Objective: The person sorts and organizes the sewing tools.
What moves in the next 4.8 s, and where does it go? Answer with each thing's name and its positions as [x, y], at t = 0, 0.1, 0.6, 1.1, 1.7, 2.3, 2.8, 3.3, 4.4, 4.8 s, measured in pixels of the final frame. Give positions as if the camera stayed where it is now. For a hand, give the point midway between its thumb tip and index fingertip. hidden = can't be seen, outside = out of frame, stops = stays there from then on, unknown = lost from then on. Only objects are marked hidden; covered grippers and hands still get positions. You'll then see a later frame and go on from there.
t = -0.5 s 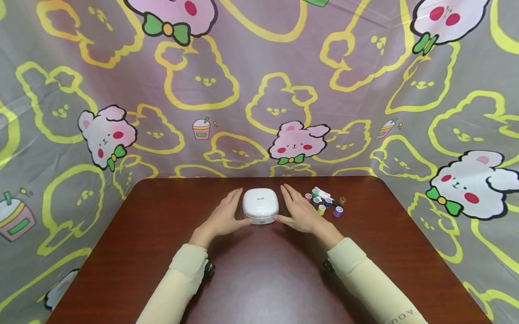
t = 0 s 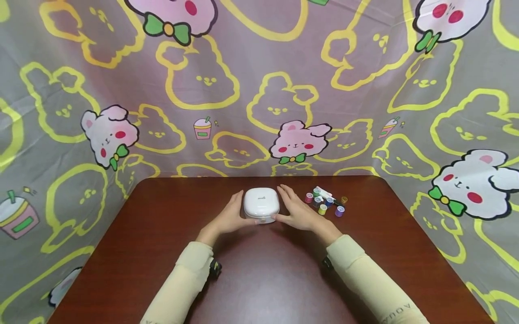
right hand: [274, 202] [273, 202] [269, 201] [264, 203] stops

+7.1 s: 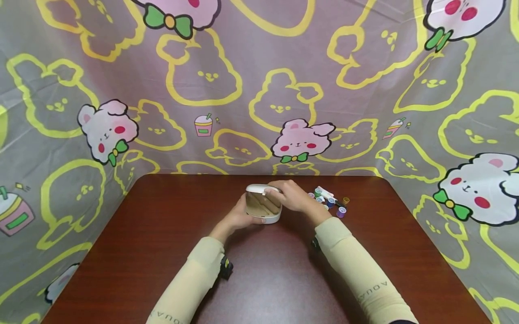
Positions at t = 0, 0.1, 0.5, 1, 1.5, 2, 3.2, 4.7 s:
white sewing box with hinged lid: [263, 205] [263, 205] [264, 206] [265, 205] [265, 205] [265, 205] [267, 204] [265, 191]
right hand: [265, 190] [265, 189] [267, 186] [272, 179] [276, 174] [281, 173] [283, 179] [269, 211]

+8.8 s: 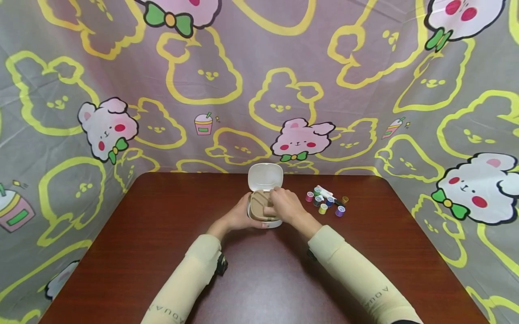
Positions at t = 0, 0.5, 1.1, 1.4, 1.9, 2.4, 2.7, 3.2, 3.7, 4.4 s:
tan divided insert tray: [264, 205] [265, 205] [267, 205] [268, 206] [268, 207] [269, 208] [270, 210] [271, 213] [274, 217] [274, 223]
right hand: [270, 209] [271, 209] [272, 208] [272, 208] [273, 209] [274, 210] [275, 213] [276, 216] [280, 219] [280, 226]

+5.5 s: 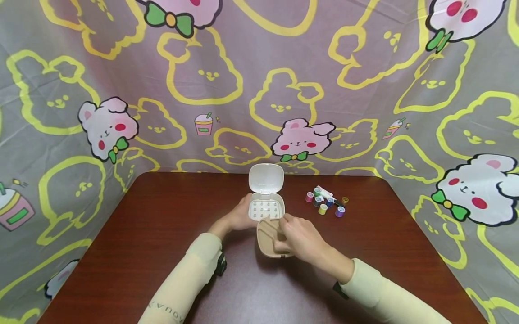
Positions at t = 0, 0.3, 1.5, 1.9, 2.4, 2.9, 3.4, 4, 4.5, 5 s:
tan divided insert tray: [274, 238] [273, 243] [271, 256] [272, 259] stops
right hand: [280, 239] [279, 244] [277, 259] [276, 263] [275, 262] [275, 262] [275, 263] [275, 263] [276, 262] [281, 246]

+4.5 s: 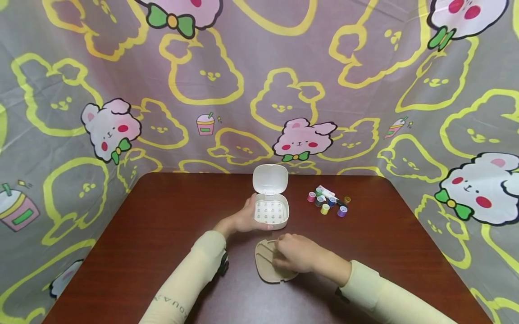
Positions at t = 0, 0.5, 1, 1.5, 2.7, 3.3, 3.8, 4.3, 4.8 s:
right hand: [277, 261] [282, 245] [294, 234] [304, 220] [326, 209] [326, 207] [326, 208] [323, 210] [317, 213]

